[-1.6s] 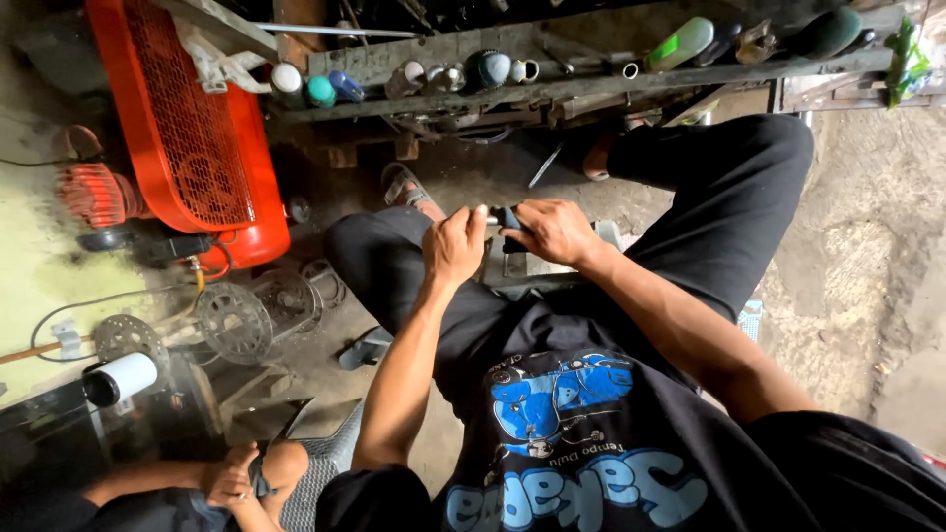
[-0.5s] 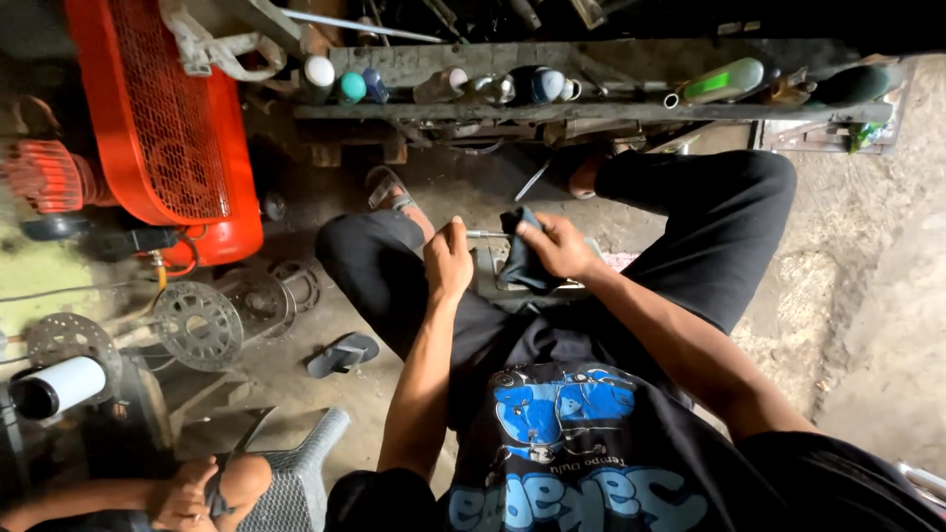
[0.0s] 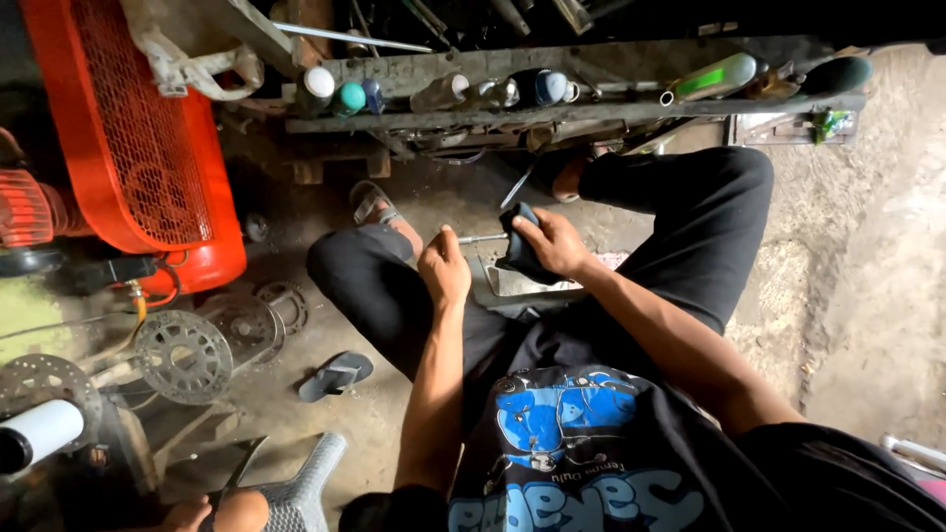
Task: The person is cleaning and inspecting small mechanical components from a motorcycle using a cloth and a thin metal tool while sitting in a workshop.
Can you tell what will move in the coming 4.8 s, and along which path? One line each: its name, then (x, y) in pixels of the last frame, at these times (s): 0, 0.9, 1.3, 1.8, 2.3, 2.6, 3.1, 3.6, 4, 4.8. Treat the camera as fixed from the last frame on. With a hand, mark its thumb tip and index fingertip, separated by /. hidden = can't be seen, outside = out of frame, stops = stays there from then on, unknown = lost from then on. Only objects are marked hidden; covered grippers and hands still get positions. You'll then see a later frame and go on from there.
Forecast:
dark blue-gray cloth: (523, 247) (502, 270) (530, 276) (570, 186) (514, 243) (533, 213) (517, 232) (542, 227) (531, 246) (554, 209)
thin metal rod tool: (477, 239) (460, 236) (457, 228) (498, 241) (498, 247) (498, 236) (500, 211) (514, 226) (524, 221) (497, 224)
left hand: (447, 226)/(456, 241) (462, 233)/(479, 242) (453, 223)/(467, 246) (490, 253)/(489, 256) (501, 254)/(486, 236) (490, 253)/(475, 240) (503, 248)/(507, 246) (508, 254)/(511, 245) (513, 248)/(505, 239) (488, 247)/(490, 245)
right hand: (516, 222)/(520, 235) (499, 278)/(509, 261) (520, 270)/(510, 254) (618, 155)/(572, 151) (521, 260)/(512, 224) (528, 214)/(533, 204) (514, 242)/(509, 212) (543, 195)/(540, 196) (540, 201)/(522, 208) (573, 187)/(563, 188)

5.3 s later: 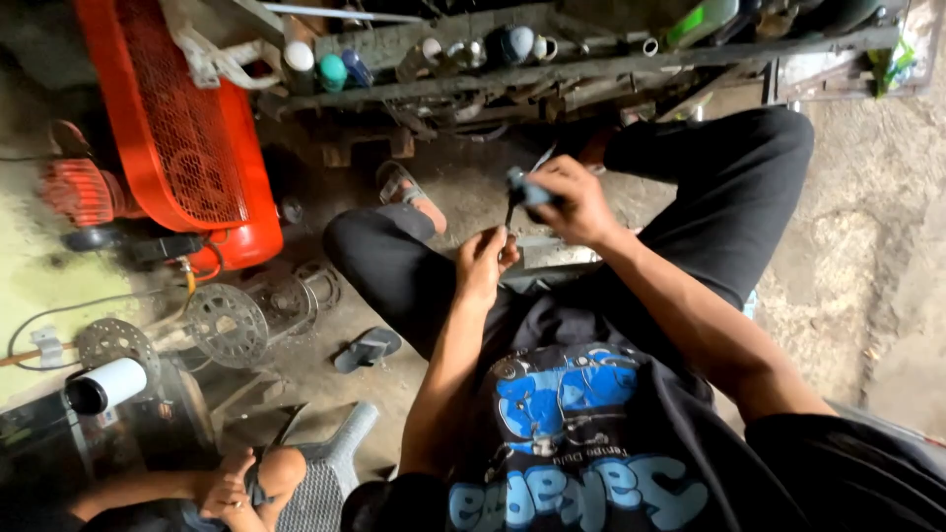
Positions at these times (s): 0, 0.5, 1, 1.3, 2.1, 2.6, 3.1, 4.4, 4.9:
dark blue-gray cloth: (529, 194) (545, 217) (538, 197) (525, 217) (493, 203) (538, 222) (571, 192) (541, 205) (532, 233)
thin metal rod tool: (510, 211) (517, 210) (520, 196) (505, 223) (481, 212) (528, 199) (543, 212) (512, 239) (514, 248)
left hand: (501, 230)/(508, 232) (507, 236)/(511, 234) (526, 230)/(521, 226) (518, 222)/(503, 223) (488, 214)/(483, 202) (503, 227)/(497, 217) (526, 245)/(522, 243) (494, 256)/(489, 254) (504, 258)/(504, 248)
right hand: (532, 202)/(526, 179) (551, 181)/(539, 176) (526, 202)/(520, 187) (520, 242)/(521, 226) (499, 216)/(494, 186) (552, 176)/(524, 193) (595, 155)/(559, 159) (534, 197)/(541, 190) (530, 205)/(524, 209)

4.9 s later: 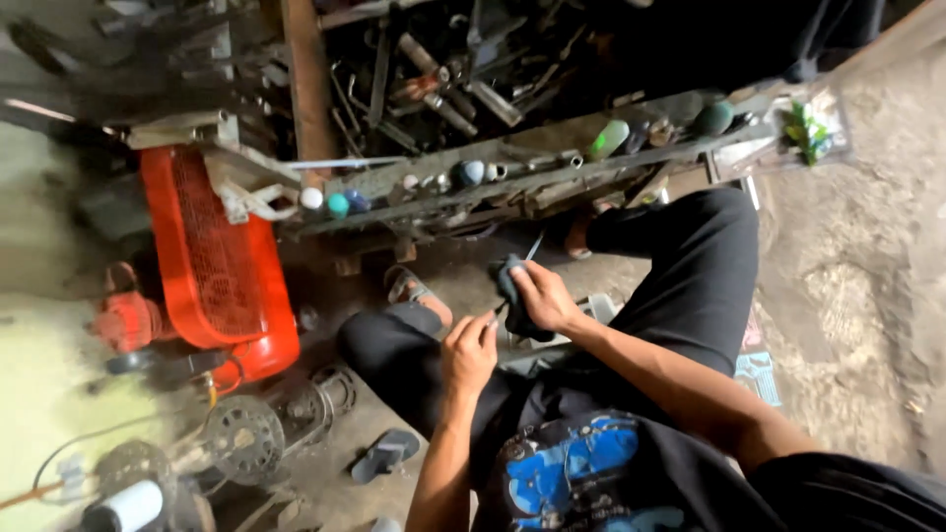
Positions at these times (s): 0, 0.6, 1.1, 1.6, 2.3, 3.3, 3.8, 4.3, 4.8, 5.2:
dark blue-gray cloth: (516, 299) (514, 314) (512, 307) (533, 337) (529, 311) (534, 293) (525, 298) (529, 318) (546, 318) (531, 310)
thin metal rod tool: (500, 312) (485, 321) (488, 321) (498, 311) (494, 297) (495, 291) (489, 282) (502, 289) (517, 283) (504, 279)
left hand: (493, 322)/(491, 313) (488, 321)/(486, 310) (493, 323)/(491, 311) (501, 315)/(501, 302) (501, 299)/(495, 290) (503, 291)/(501, 283) (499, 282)/(499, 274) (504, 282)/(505, 289) (521, 282)/(527, 287) (508, 276)/(512, 282)
right hand: (510, 274)/(506, 279) (508, 284)/(510, 287) (505, 283)/(514, 294) (523, 296)/(516, 302) (529, 281)/(529, 280) (524, 294)/(531, 274) (530, 288)/(514, 290) (526, 304)/(529, 310) (551, 297)/(541, 301) (527, 304)/(540, 304)

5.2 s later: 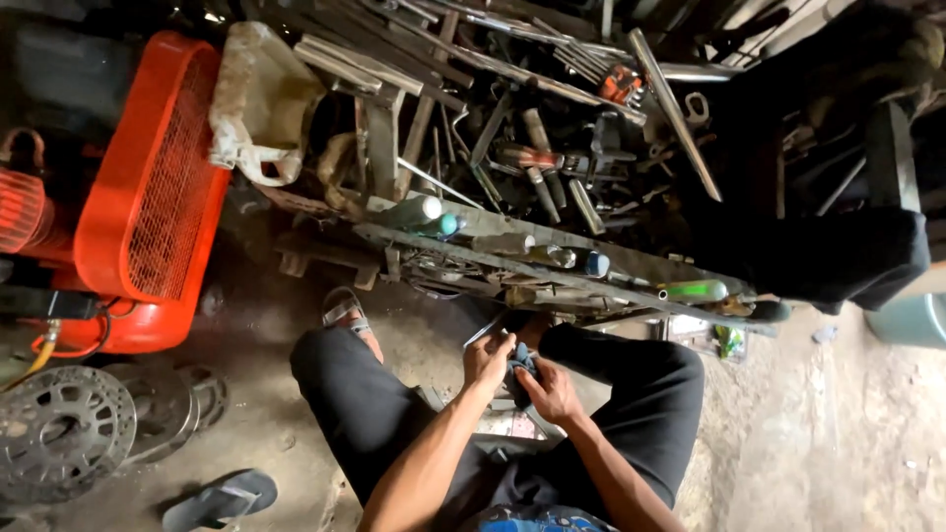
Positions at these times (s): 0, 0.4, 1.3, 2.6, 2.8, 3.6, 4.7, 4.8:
dark blue-gray cloth: (519, 377) (535, 378) (510, 395) hidden hidden (478, 374) (520, 354) (492, 386)
thin metal rod tool: (506, 337) (524, 334) hidden hidden hidden hidden (470, 400) (476, 414)
left hand: (513, 336)/(510, 342) (522, 333)/(528, 335) (479, 318)/(490, 319) (530, 288)/(502, 266) (402, 342)/(384, 337) (432, 340)/(432, 342) (460, 408)/(448, 410) (464, 417)/(456, 417)
right hand: (520, 371)/(527, 374) (546, 349)/(521, 351) (524, 362)/(510, 366) (532, 395)/(513, 400) (562, 399)/(543, 404) (499, 333)/(480, 336) (530, 346)/(515, 351) (506, 375)/(496, 372)

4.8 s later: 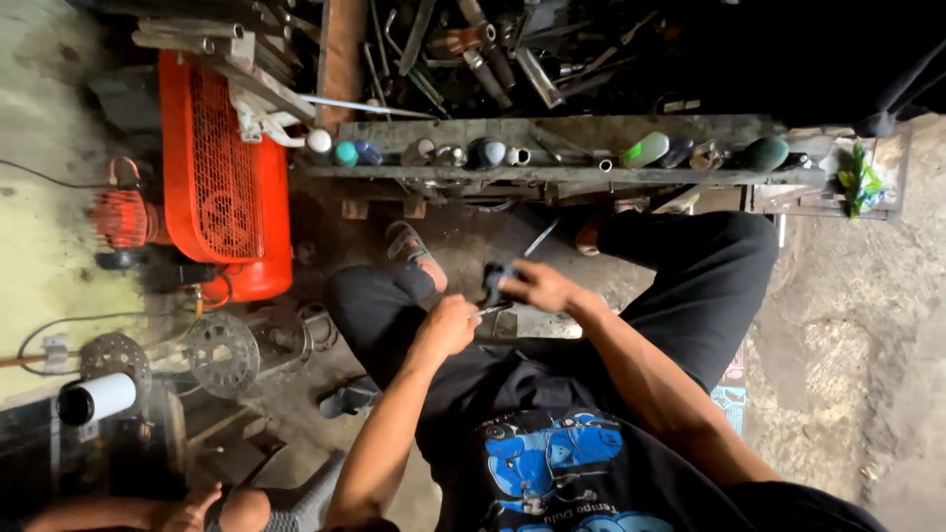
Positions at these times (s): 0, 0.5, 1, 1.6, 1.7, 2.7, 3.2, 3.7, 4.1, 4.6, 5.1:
dark blue-gray cloth: (497, 284) (514, 314) (514, 315) (502, 290) (500, 288) (514, 300) (507, 279) (516, 272) (509, 275) (507, 279) (521, 271)
thin metal rod tool: (489, 310) (494, 292) (492, 279) (479, 271) (477, 270) (476, 260) (477, 271) (481, 260) (469, 267) (472, 271) (479, 271)
left hand: (476, 314)/(472, 315) (485, 300)/(478, 262) (500, 284)/(502, 276) (487, 271)/(487, 265) (481, 266)/(480, 261) (474, 261)/(479, 255) (467, 260)/(464, 257) (478, 262)/(473, 248) (451, 263)/(443, 256) (443, 261)/(444, 258) (464, 260)/(467, 253)
right hand: (506, 271)/(503, 271) (505, 309)/(504, 311) (505, 302)/(506, 307) (494, 297)/(499, 301) (494, 296)/(497, 297) (514, 260)/(505, 273) (500, 282)/(509, 287) (508, 272)/(509, 276) (499, 283)/(510, 284) (501, 285)/(503, 286) (528, 250)/(515, 256)

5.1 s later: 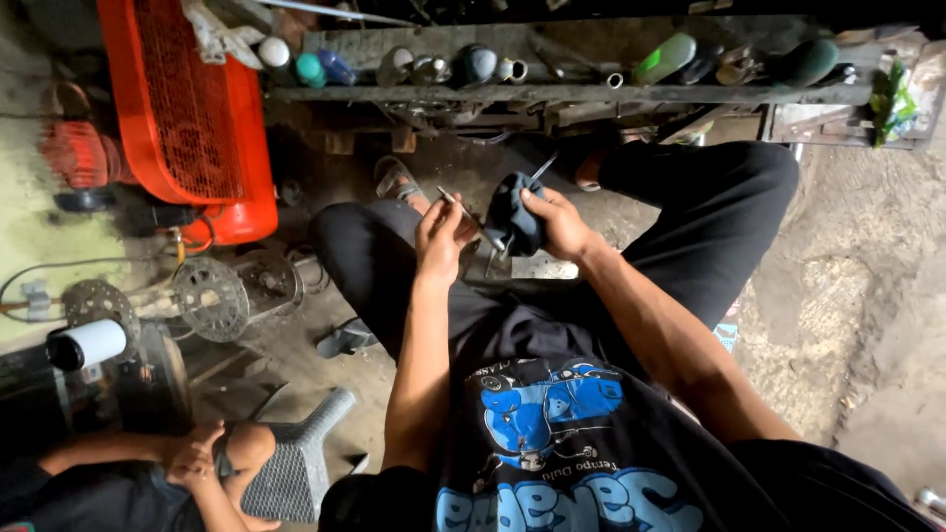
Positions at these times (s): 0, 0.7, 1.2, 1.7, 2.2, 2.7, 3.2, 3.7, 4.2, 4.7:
dark blue-gray cloth: (514, 214) (510, 255) (505, 242) (500, 233) (492, 226) (505, 237) (511, 236) (511, 247) (509, 234) (506, 226)
thin metal rod tool: (470, 217) (483, 215) (481, 221) (475, 220) (463, 220) (465, 213) (477, 227) (488, 208) (489, 212) (477, 209)
left hand: (454, 205)/(457, 197) (475, 209)/(484, 194) (473, 208)/(471, 209) (467, 212)/(467, 206) (455, 205)/(454, 209) (432, 202)/(437, 193) (439, 206)/(446, 205) (491, 204)/(494, 200) (489, 214)/(492, 203) (468, 202)/(465, 198)
right hand: (522, 192)/(508, 199) (495, 233)/(494, 248) (490, 236)/(502, 248) (486, 236)/(500, 246) (483, 237)/(499, 236) (498, 220)/(497, 237) (506, 222)/(499, 230) (496, 229)/(504, 245) (498, 232)/(514, 240) (496, 228)/(508, 232)

